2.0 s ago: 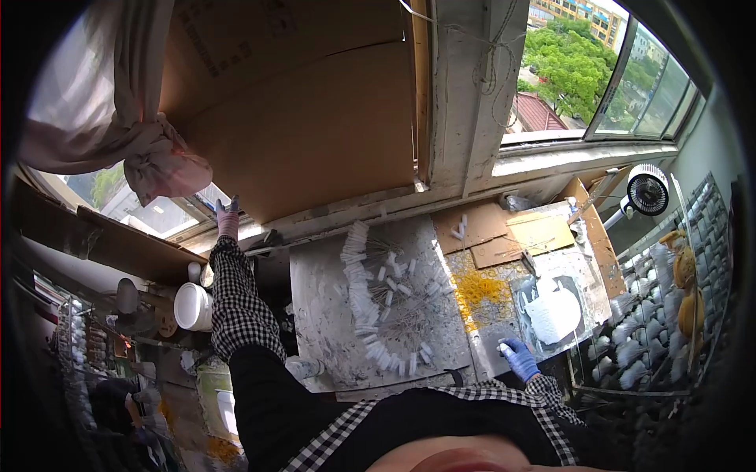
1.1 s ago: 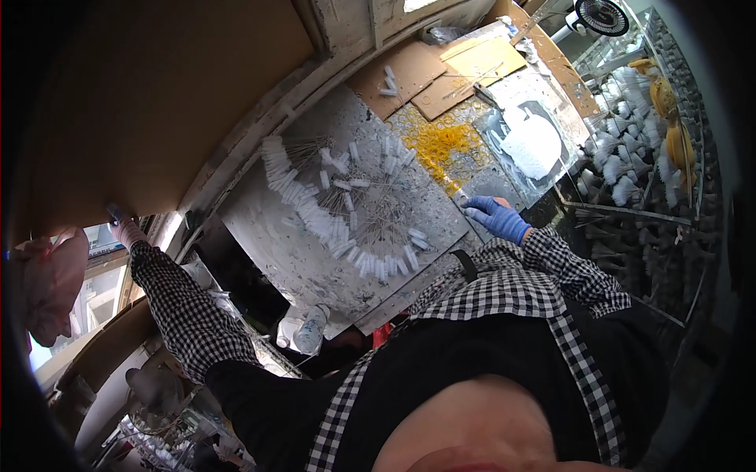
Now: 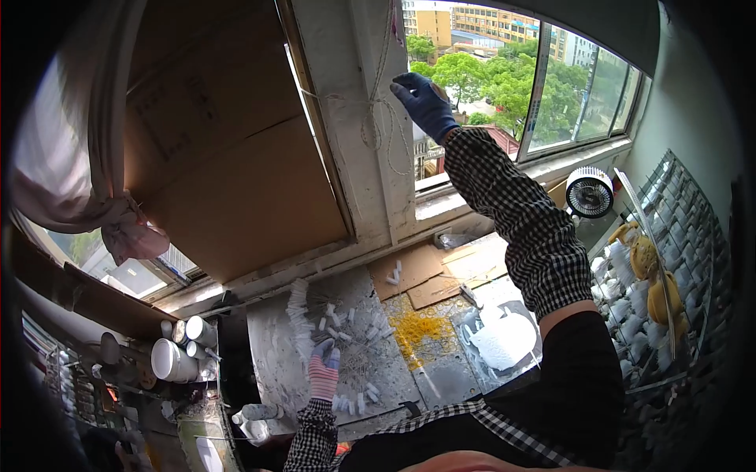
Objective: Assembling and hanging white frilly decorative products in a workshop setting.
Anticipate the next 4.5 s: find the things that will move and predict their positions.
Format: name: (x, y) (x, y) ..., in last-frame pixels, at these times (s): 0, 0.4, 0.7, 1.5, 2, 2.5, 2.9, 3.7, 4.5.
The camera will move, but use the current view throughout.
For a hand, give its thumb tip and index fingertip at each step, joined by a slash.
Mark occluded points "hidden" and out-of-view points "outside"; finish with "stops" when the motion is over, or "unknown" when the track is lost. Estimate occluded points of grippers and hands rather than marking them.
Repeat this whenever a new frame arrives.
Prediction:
white beaded blind cord: (385, 100) (387, 94) (385, 94) (369, 120) (430, 173) (417, 249) (405, 190) (329, 253) (405, 293)
left hand: (337, 351)/(331, 341) (353, 400)/(348, 392) (363, 369)/(359, 361) (334, 62)/(347, 51) (398, 231)/(402, 201) (416, 212)/(432, 198) (381, 212)/(389, 193) (322, 153)/(336, 134) (409, 339)/(409, 335)
right hand: (393, 87)/(399, 83) (385, 39)/(401, 46) (380, 58)/(388, 58) (377, 182)/(384, 170) (436, 103)/(412, 113) (464, 171)/(422, 158) (420, 217)/(405, 214) (403, 277)/(398, 266) (408, 265)/(390, 246)

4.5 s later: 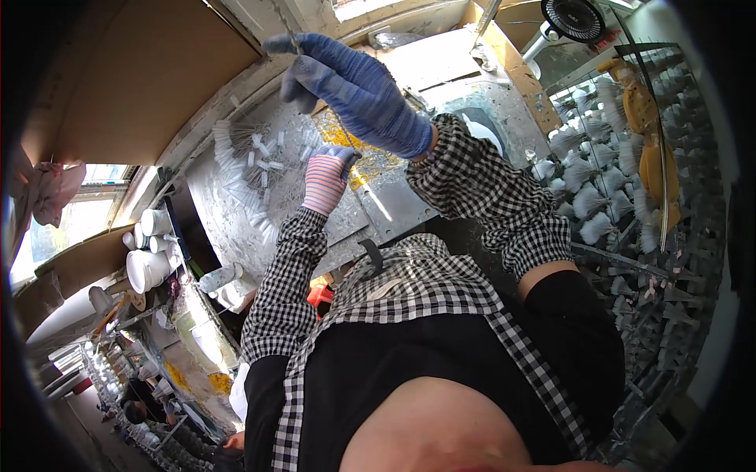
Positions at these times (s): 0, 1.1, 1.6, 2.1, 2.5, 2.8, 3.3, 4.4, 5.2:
white beaded blind cord: (331, 109) (295, 40) (280, 97) (287, 96) (287, 66) (269, 56) (238, 33) outside outside
left hand: (353, 158)/(352, 153) outside (303, 135)/(309, 131) (356, 166)/(358, 161) (282, 99)/(286, 83) unknown
right hand: (302, 77)/(277, 60) (341, 132)/(332, 114) (342, 131)/(335, 116) (306, 114)/(313, 67) (326, 115)/(318, 110) (322, 122)/(314, 112) outside (300, 2)/outside outside

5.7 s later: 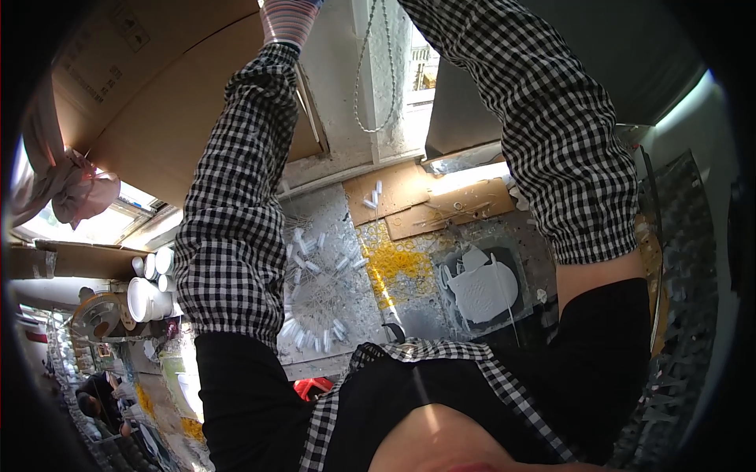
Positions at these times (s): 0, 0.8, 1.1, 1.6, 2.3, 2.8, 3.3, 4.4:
white beaded blind cord: (376, 77) (353, 41) (299, 38) (280, 45) (273, 47) (269, 44) (274, 43) (292, 39)
gray roller blind: (579, 59) (527, 96) (508, 93) (492, 85) (449, 61) (433, 56) (459, 73) (466, 70)
left hand: outside (331, 31)/(355, 16) (288, 28)/(305, 16) (275, 32)/(292, 17) (277, 25)/(283, 12) (275, 26)/(281, 12) (279, 30)/(288, 10) (298, 33)/(306, 18)
right hand: outside (456, 135)/(461, 145) (452, 136)/(454, 140) (419, 103)/(418, 108) (426, 105)/(419, 113) (415, 113)/(415, 124) (408, 100)/(415, 91) (401, 124)/(399, 110)

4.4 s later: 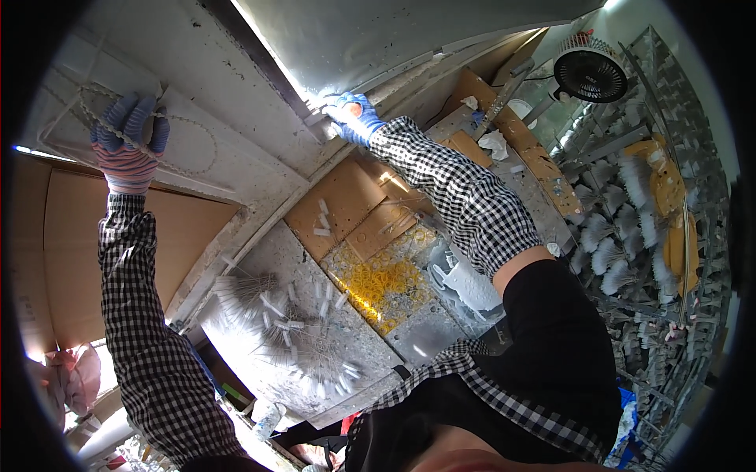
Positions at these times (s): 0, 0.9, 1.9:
white beaded blind cord: (154, 127) (157, 125) (141, 137)
gray roller blind: (378, 33) (394, 41) (348, 58)
left hand: (158, 113)/(152, 97) (162, 103)/(155, 88) (139, 122)/(133, 105)
right hand: (332, 124)/(323, 110) (324, 118)/(323, 112) (317, 169)/(315, 156)

